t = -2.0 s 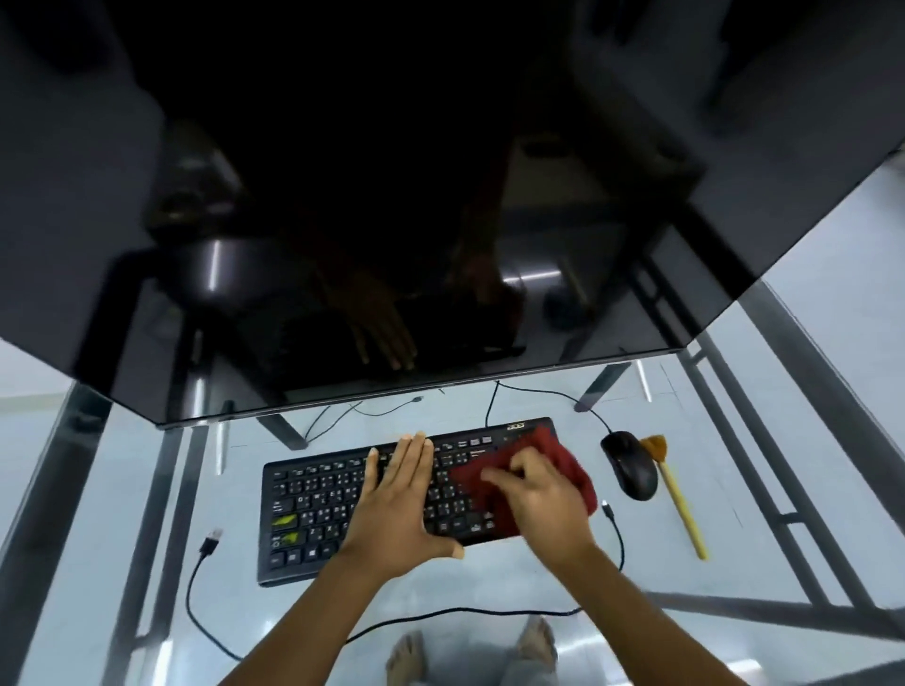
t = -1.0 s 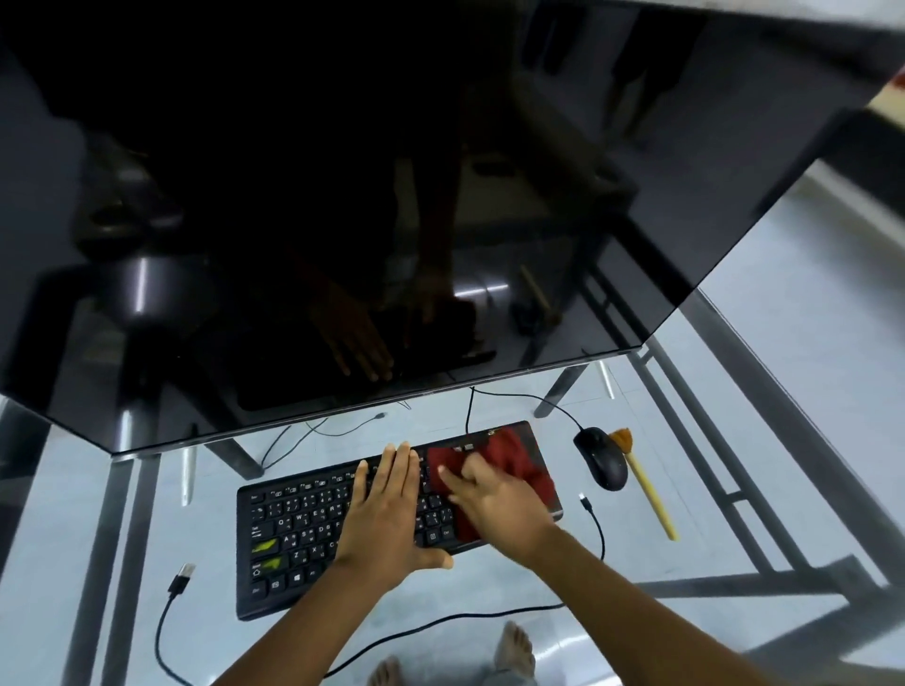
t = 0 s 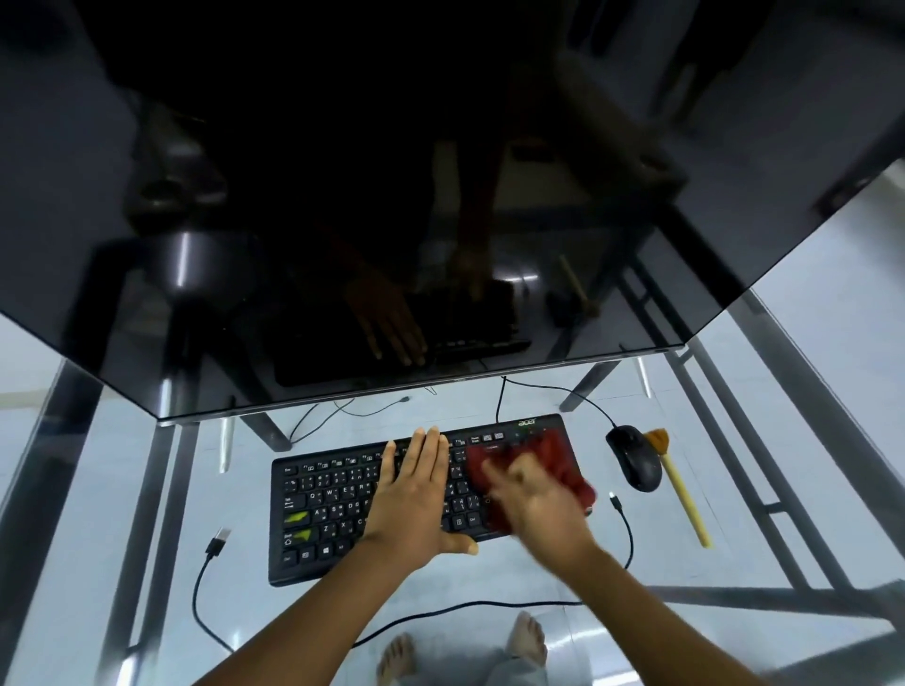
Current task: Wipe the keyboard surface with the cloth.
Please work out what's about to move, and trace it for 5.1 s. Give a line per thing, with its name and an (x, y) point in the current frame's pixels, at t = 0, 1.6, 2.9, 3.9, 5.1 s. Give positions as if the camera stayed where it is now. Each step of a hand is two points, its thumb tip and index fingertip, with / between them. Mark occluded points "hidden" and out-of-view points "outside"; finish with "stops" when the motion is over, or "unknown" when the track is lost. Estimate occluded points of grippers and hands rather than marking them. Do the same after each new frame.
dark red cloth: (529, 474) (566, 447) (465, 476) (406, 514) (434, 492)
left hand: (484, 540)/(440, 430) (485, 542)/(442, 429) (389, 556)/(352, 435) (360, 578)/(324, 475) (361, 570)/(320, 451)
right hand: (492, 486)/(488, 481) (547, 426)/(544, 407) (442, 483)/(433, 454) (367, 550)/(356, 519) (427, 485)/(425, 446)

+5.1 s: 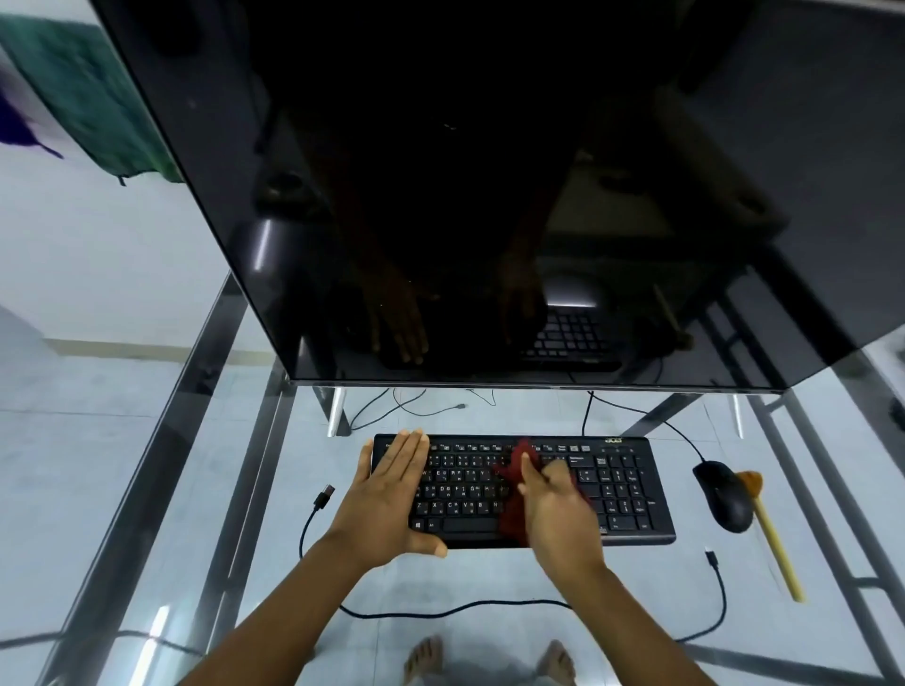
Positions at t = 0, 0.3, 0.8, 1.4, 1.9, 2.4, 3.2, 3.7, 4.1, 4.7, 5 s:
dark red cloth: (523, 489) (527, 530) (499, 505) (494, 470) (445, 461) (435, 477) (442, 463) (444, 512) (457, 489) (420, 481) (424, 459)
left hand: (452, 549)/(423, 431) (452, 550)/(423, 432) (453, 554)/(421, 449) (449, 551)/(419, 428) (400, 557)/(378, 428) stops
right hand: (518, 482)/(518, 445) (498, 551)/(493, 516) (462, 537)/(454, 499) (452, 476)/(450, 442) (430, 457)/(431, 450) (384, 504)/(371, 479) (426, 474)/(425, 457) (411, 533)/(429, 518) (429, 493)/(420, 476) (396, 466)/(398, 460) (417, 427)/(419, 421)

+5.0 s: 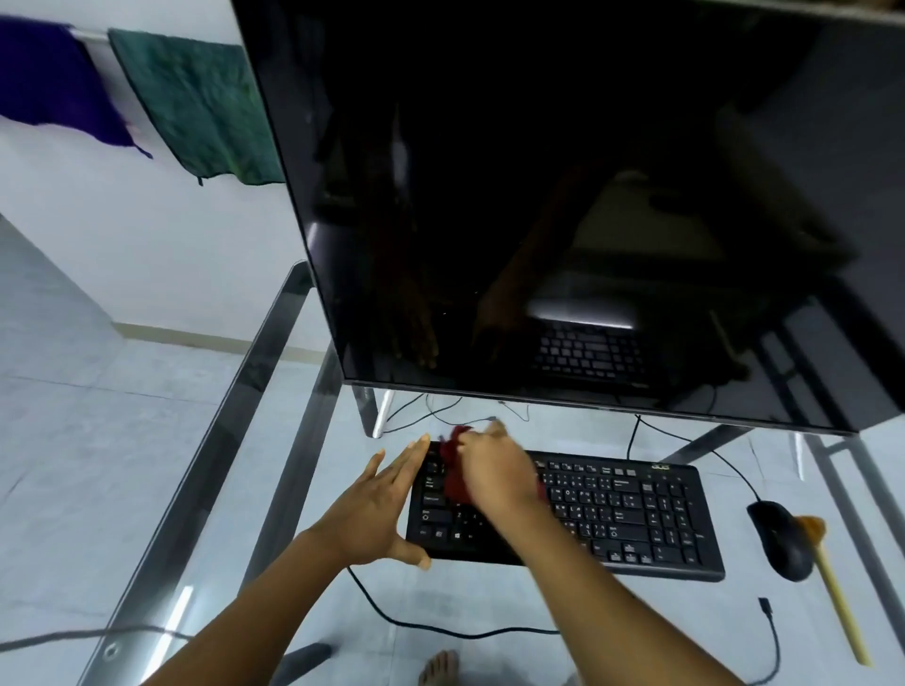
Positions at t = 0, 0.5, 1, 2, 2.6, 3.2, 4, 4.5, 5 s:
dark red cloth: (470, 468) (462, 478) (482, 525) (473, 507) (468, 482) (467, 460) (497, 498) (508, 544) (539, 460)
right hand: (465, 436)/(466, 430) (451, 464)/(442, 449) (423, 557)/(444, 552) (460, 501)/(450, 491) (464, 469)/(460, 455) (463, 443)/(464, 436) (484, 497)/(484, 479) (480, 565)/(460, 540) (533, 447)/(534, 436)

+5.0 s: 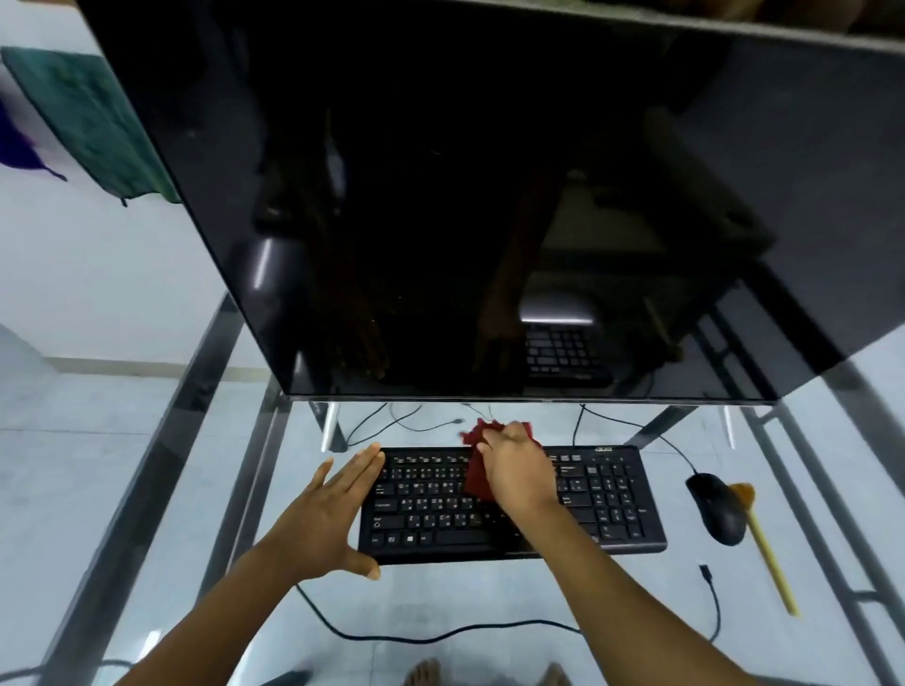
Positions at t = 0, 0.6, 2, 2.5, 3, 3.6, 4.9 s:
dark red cloth: (488, 457) (523, 500) (634, 480) (599, 486) (635, 482) (653, 521) (583, 470)
left hand: (388, 571)/(378, 446) (488, 521)/(466, 456) (524, 536)/(502, 471) stops
right hand: (481, 445)/(482, 434) (512, 500)/(502, 481) (620, 453)/(617, 443) (569, 482)/(561, 460) (614, 463)/(605, 444) (627, 526)/(630, 499) (589, 451)/(591, 440)

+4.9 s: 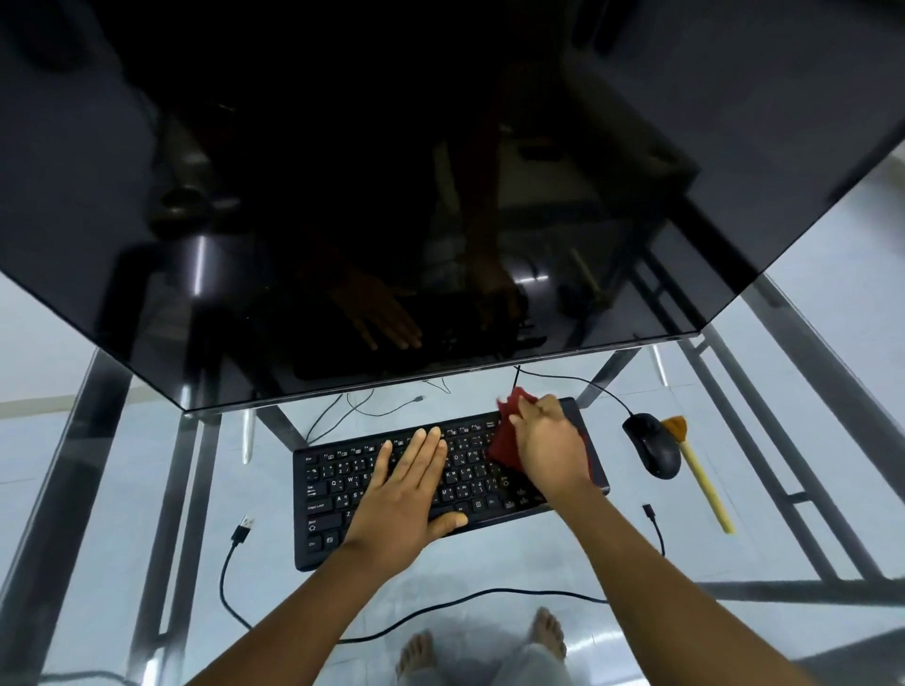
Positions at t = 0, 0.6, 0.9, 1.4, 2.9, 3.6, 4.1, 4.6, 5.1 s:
dark red cloth: (518, 434) (544, 449) (565, 445) (582, 454) (514, 468) (453, 463) (386, 508) (409, 519) (374, 493)
left hand: (464, 512)/(437, 447) (462, 513)/(436, 447) (462, 513)/(438, 447) (462, 513)/(436, 448) (386, 525)/(337, 444) (354, 544)/(303, 456) (344, 560)/(297, 457) stops
right hand: (520, 414)/(523, 402) (536, 446)/(525, 418) (545, 442)/(531, 414) (559, 444)/(554, 414) (472, 474)/(474, 442) (428, 454)/(428, 436) (352, 513)/(331, 501) (387, 564)/(365, 518) (362, 483)/(352, 464)

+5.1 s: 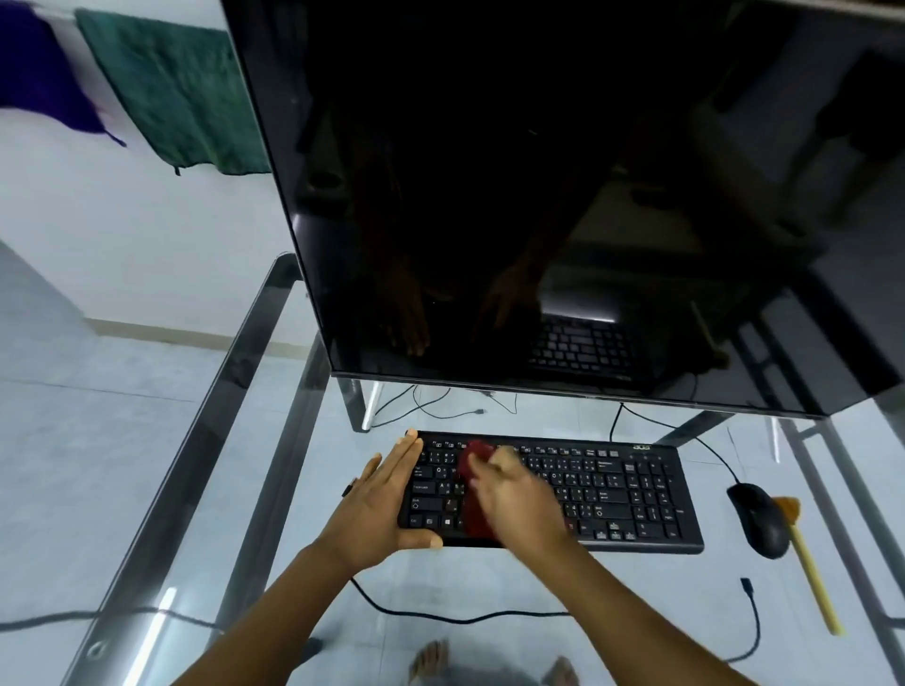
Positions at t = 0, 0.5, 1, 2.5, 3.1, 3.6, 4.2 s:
dark red cloth: (482, 488) (447, 507) (478, 462) (529, 483) (556, 469) (547, 496) (614, 474)
left hand: (450, 542)/(420, 432) (446, 541)/(417, 431) (448, 542)/(416, 431) (453, 524)/(426, 423) (498, 524)/(470, 452) (500, 525)/(470, 451) (551, 515)/(531, 445)
right hand: (475, 475)/(465, 456) (434, 502)/(420, 486) (456, 440)/(459, 429) (522, 467)/(521, 450) (517, 469)/(524, 443) (518, 514)/(514, 484) (609, 480)/(617, 452)

